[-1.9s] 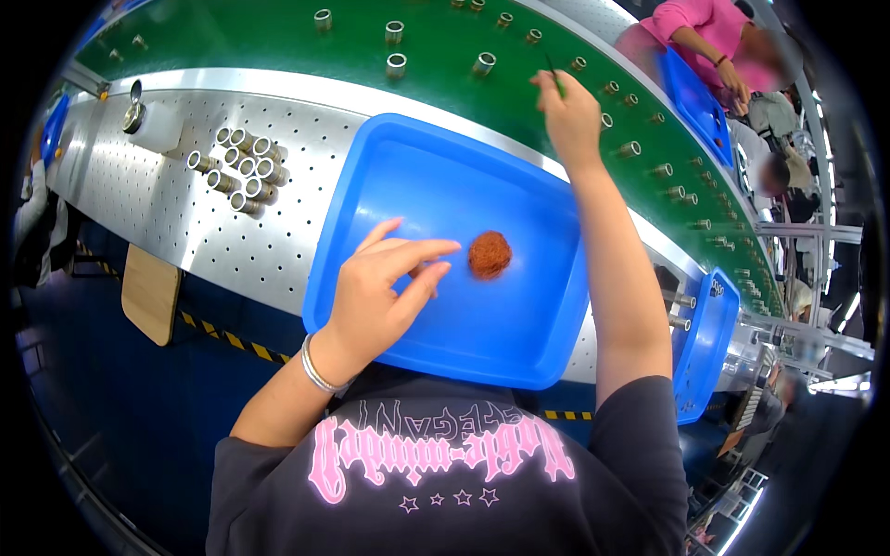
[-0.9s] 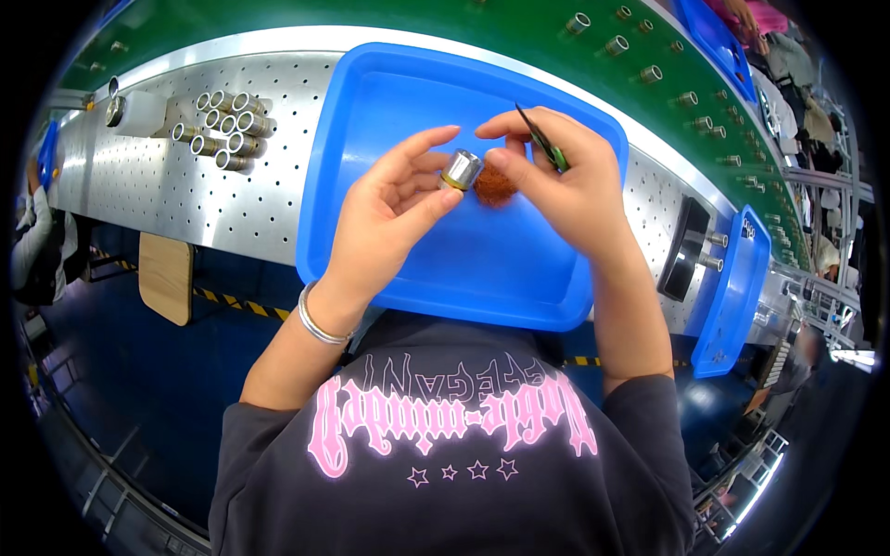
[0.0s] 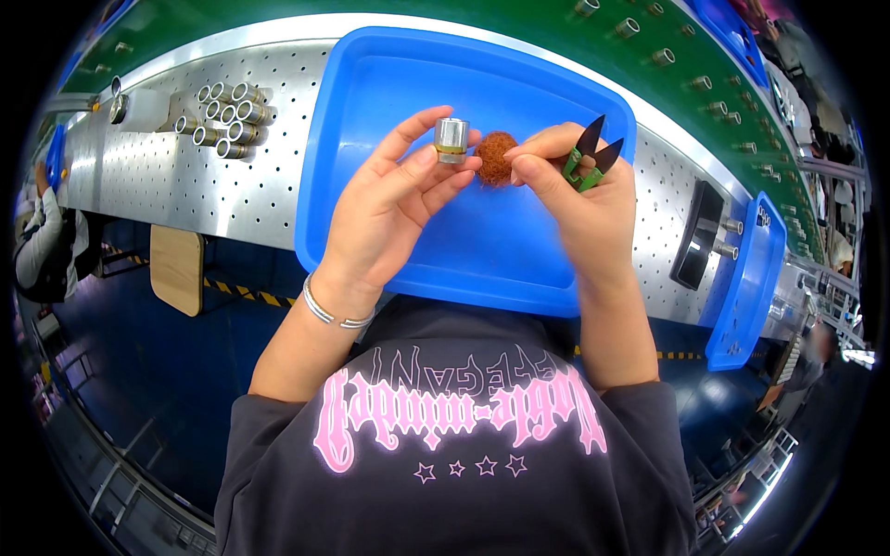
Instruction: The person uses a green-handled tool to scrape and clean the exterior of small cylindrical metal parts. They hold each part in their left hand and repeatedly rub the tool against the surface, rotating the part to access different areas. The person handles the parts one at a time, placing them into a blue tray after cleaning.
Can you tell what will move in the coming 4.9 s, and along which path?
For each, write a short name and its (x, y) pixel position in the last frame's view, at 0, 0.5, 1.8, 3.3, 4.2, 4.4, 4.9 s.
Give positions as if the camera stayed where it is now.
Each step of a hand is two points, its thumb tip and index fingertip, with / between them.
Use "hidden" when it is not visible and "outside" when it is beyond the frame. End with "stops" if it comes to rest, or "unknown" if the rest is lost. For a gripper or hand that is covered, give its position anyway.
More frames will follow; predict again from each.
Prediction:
green-handled snips: (590, 157) (592, 190) (585, 183) (516, 157) (510, 171) (506, 163) (526, 161)
cylindrical metal part with yellow band: (451, 140) (464, 142) (500, 170) (448, 150) (458, 165) (454, 172) (454, 172)
left hand: (437, 146)/(448, 112) (451, 153)/(454, 108) (480, 179)/(487, 134) (443, 154)/(446, 111) (450, 164)/(445, 116) (449, 164)/(447, 115) (444, 158)/(451, 121)
right hand: (511, 161)/(515, 160) (530, 196)/(533, 184) (525, 172)/(537, 171) (494, 165)/(503, 144) (496, 168)/(500, 162) (491, 170)/(494, 158) (494, 167)/(501, 154)

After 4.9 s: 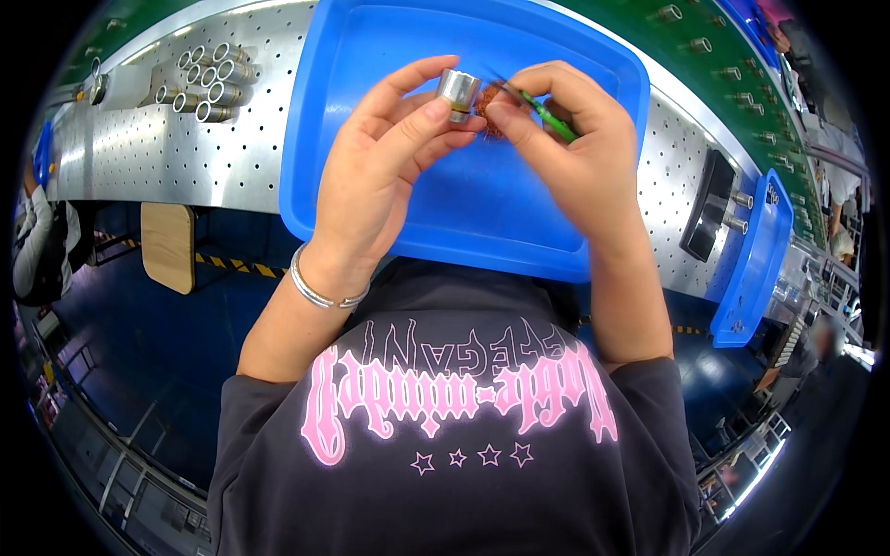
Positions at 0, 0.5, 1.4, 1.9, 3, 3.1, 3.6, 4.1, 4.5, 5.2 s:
green-handled snips: (535, 107) (541, 100) (592, 99) (538, 124) (558, 67) outside outside (449, 99) (412, 77) (442, 62)
cylindrical metal part with yellow band: (458, 95) (463, 96) (474, 112) (458, 87) (495, 59) outside outside outside stops
cylindrical metal part with yellow band: (211, 113) (211, 113) (211, 113) (211, 113) (211, 113) (211, 113) (209, 115) (230, 78) (305, 42) (385, 63)
cylindrical metal part with yellow band: (222, 95) (222, 95) (222, 95) (222, 95) (222, 95) (222, 95) (222, 95) (222, 95) (249, 101) (293, 114)
left hand: (443, 100)/(450, 64) (471, 117)/(465, 64) (464, 117)/(490, 86) (464, 109)/(459, 54) (480, 130)/(452, 51) (433, 121)/(412, 46) (225, 120)/(206, 104) (254, 87)/(226, 62) (328, 65)/(305, 26) (297, 120)/(298, 94)
right hand: (499, 113)/(508, 99) (506, 104)/(513, 83) (552, 92)/(562, 74) (512, 127)/(520, 106) (517, 63)/(506, 57) outside outside (435, 108)/(403, 78) (393, 89)/(380, 60) (409, 70)/(407, 63)

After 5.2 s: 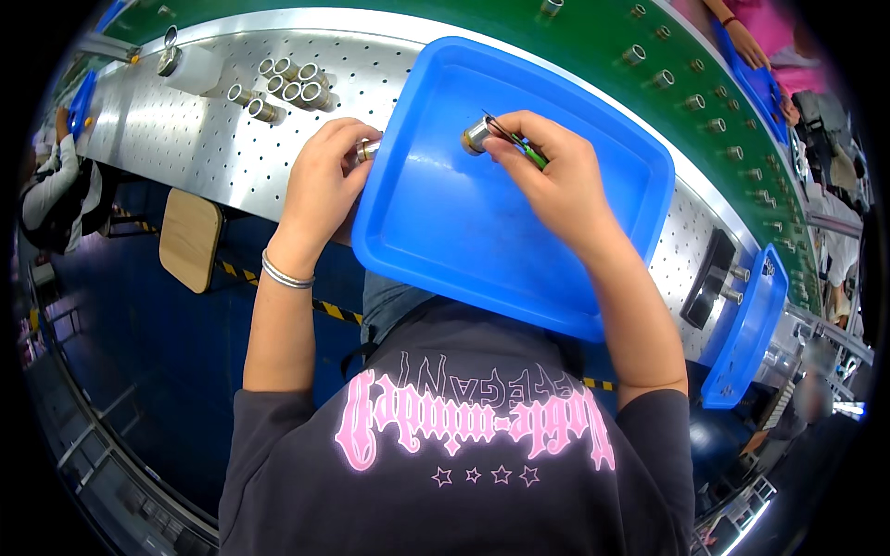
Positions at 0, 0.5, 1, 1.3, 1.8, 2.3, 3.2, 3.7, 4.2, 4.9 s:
green-handled snips: (519, 143) (568, 145) (587, 182) (550, 206) (614, 195) (631, 200) (646, 206) (652, 216) (652, 213) (592, 209)
cylindrical metal part with yellow band: (478, 136) (524, 137) (534, 182) (545, 177) (539, 178) (538, 173) (562, 203) (569, 199) (569, 205) (555, 180)
cylindrical metal part with yellow band: (364, 152) (369, 99) stops
left hand: (369, 159)/(375, 135) (370, 107)/(378, 80) (521, 196)/(529, 143) (532, 203)/(536, 151) (533, 192)/(533, 147) (524, 179)/(528, 140) (546, 210)/(550, 166) (553, 208)/(557, 164) (559, 216)/(562, 173) (544, 193)/(541, 147)
right hand: (492, 145)/(489, 137) (538, 146)/(530, 142) (554, 184)/(548, 169) (535, 208)/(536, 187) (565, 195)/(560, 192) (579, 200)/(577, 196) (604, 209)/(606, 205) (599, 209)/(608, 203) (594, 205)/(606, 198) (575, 207)/(579, 193)

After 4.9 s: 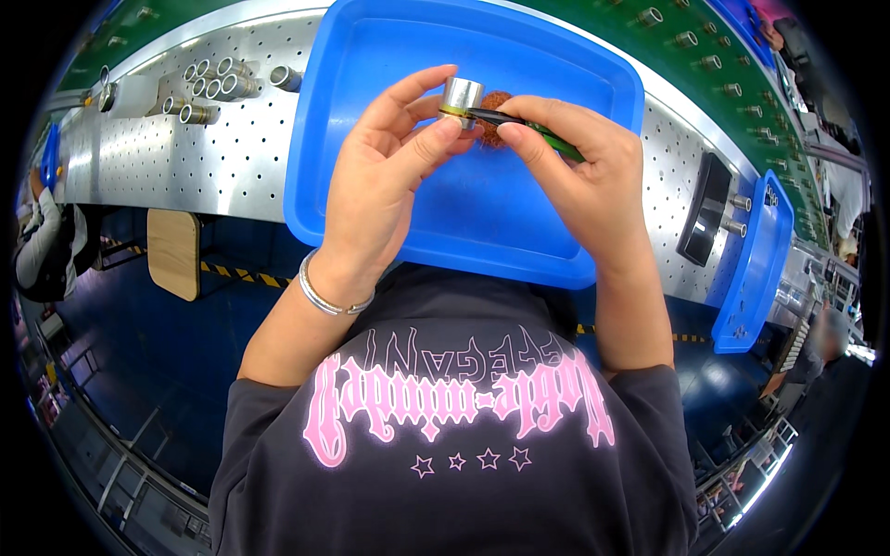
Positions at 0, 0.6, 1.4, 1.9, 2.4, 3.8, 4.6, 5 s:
green-handled snips: (528, 131) (530, 134) (537, 122) (529, 131) (552, 139) (516, 128) outside (502, 77)
cylindrical metal part with yellow band: (460, 101) (460, 106) (461, 113) (465, 119) (479, 138) (441, 104) outside outside
cylindrical metal part with yellow band: (285, 79) (285, 79) (285, 79) (285, 79) (285, 79) (285, 79) (286, 78) (321, 62)
left hand: (457, 121)/(453, 73) (458, 125)/(454, 76) (441, 119)/(453, 80) (469, 140)/(467, 85) (475, 149)/(488, 103) (452, 123)/(446, 71) (298, 98)/(289, 55) (332, 84)/(323, 39)
right hand: (505, 132)/(510, 116) (506, 133)/(508, 118) (504, 120)/(505, 108) (512, 134)/(506, 111) (532, 140)/(529, 119) (495, 122)/(494, 111) outside (462, 76)/(451, 43)

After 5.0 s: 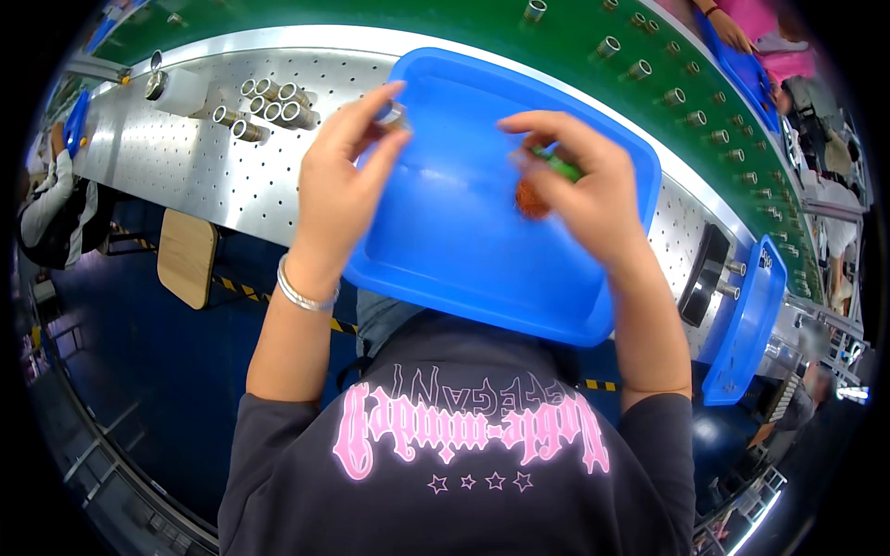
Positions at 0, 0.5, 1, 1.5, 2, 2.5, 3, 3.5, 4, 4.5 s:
green-handled snips: (553, 163) (558, 199) (553, 192) (586, 178) (549, 238) (570, 222) (604, 209) (606, 183) (611, 200) (613, 207)
cylindrical metal part with yellow band: (391, 115) (496, 178) (514, 199) (532, 194) (511, 190) (504, 189) (497, 178) (519, 201) (521, 203) (525, 215)
left hand: (400, 139)/(396, 92) (492, 191)/(486, 146) (507, 207)/(501, 147) (492, 205)/(503, 165) (511, 218)/(508, 154) (509, 217)/(500, 156) (496, 198)/(492, 145) (513, 224)/(508, 156) (513, 217)/(516, 170) (513, 232)/(527, 180)
right hand: (520, 156)/(515, 125) (516, 204)/(510, 201) (519, 197)/(520, 183) (550, 189)/(546, 188) (520, 230)/(517, 204) (540, 215)/(552, 201) (575, 209)/(585, 189) (561, 195)/(560, 191) (559, 208)/(559, 199) (553, 215)/(555, 209)

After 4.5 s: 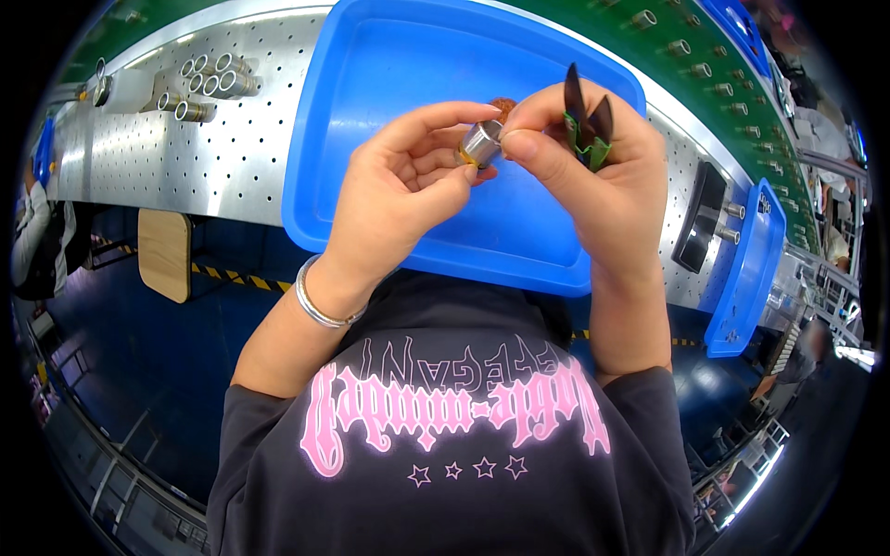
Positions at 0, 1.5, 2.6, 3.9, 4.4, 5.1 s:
green-handled snips: (588, 122) (529, 145) (541, 119) (520, 144) (520, 146) (554, 8)
cylindrical metal part with yellow band: (481, 145) (454, 115) (458, 118) (444, 107) (446, 112) (507, 5)
left hand: (471, 169)/(484, 107) (452, 134)/(447, 86) (444, 128)/(453, 89) (453, 130)/(443, 76) (456, 136)/(445, 74) (441, 143)/(448, 82)
right hand: (510, 136)/(514, 130) (502, 148)/(509, 128) (510, 112)/(515, 103) (494, 144)/(500, 122) (493, 144)/(499, 128) (518, 8)/(512, 6)

